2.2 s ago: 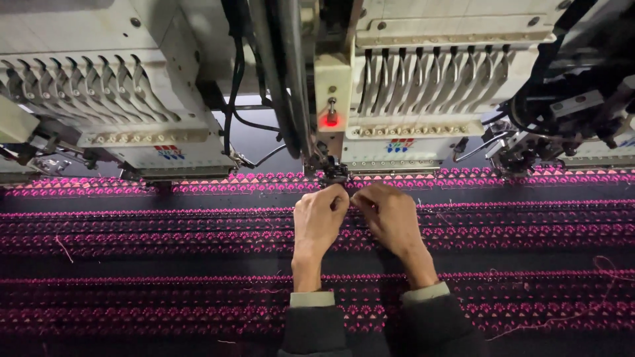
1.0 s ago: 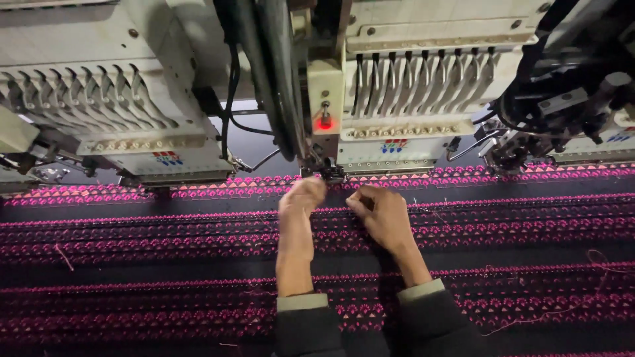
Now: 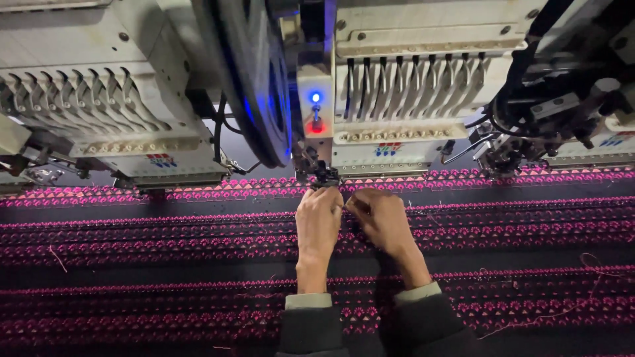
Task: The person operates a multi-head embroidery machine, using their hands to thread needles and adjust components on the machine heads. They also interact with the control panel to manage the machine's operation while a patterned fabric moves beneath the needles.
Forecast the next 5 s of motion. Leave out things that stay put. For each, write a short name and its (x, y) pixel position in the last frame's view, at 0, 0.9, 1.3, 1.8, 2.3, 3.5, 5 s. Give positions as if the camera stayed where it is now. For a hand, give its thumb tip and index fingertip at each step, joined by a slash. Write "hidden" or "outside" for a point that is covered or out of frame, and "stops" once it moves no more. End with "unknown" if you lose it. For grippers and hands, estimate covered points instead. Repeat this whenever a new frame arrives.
thin embroidery thread: (344, 205) (345, 204) (350, 190) (352, 185) (345, 195) (348, 205) hidden
left hand: (332, 206)/(338, 208) (308, 198)/(322, 200) (320, 197)/(332, 191) (337, 191)/(346, 180) (333, 191)/(340, 181) (329, 207)/(339, 202) unknown
right hand: (348, 207)/(354, 211) (345, 206)/(349, 207) (353, 193)/(354, 197) (356, 189)/(355, 191) (350, 202)/(350, 204) (360, 208)/(357, 204) unknown

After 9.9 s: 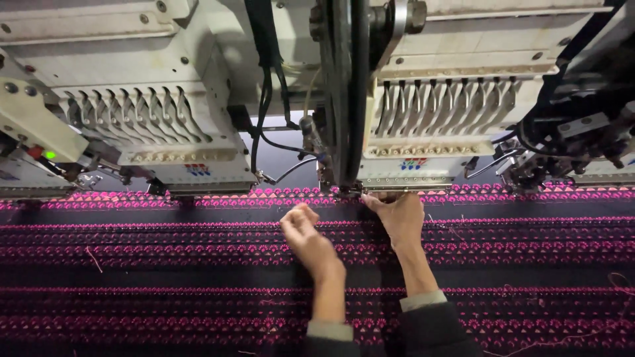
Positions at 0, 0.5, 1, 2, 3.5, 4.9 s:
left hand: (299, 214)/(305, 211) (351, 215)/(353, 209) (361, 226)/(371, 221) (373, 227)/(373, 220) (380, 231)/(389, 224) (393, 312)/(397, 277)
right hand: (366, 200)/(375, 200) (363, 202)/(373, 201) (364, 198)/(376, 206) (372, 197)/(374, 202) (388, 193)/(373, 185) (399, 318)/(407, 280)

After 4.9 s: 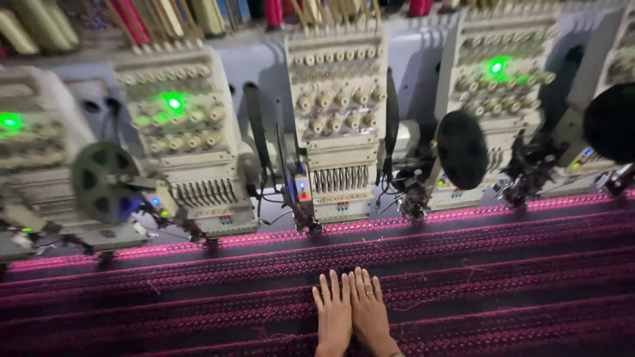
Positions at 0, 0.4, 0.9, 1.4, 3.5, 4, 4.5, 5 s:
left hand: (348, 302)/(345, 276) outside/(364, 326) outside outside unknown
right hand: (349, 302)/(349, 275) outside/(378, 335) outside unknown

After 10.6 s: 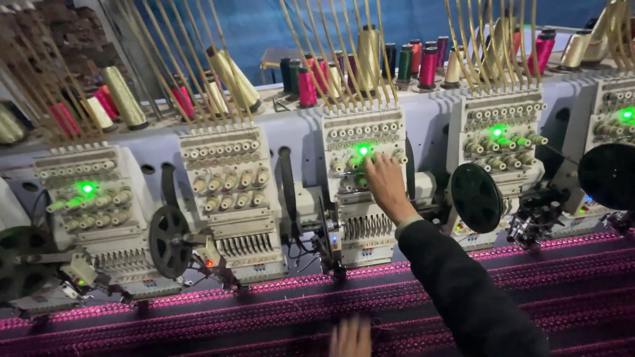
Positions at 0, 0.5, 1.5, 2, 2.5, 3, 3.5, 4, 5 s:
right hand: (370, 173)/(367, 161) (364, 172)/(362, 163) (364, 173)/(364, 167) (366, 171)/(366, 161) (366, 152)/(363, 135) (360, 131)/(358, 129) (361, 130)/(357, 130) (361, 131)/(356, 128) (277, 209)/(277, 199)

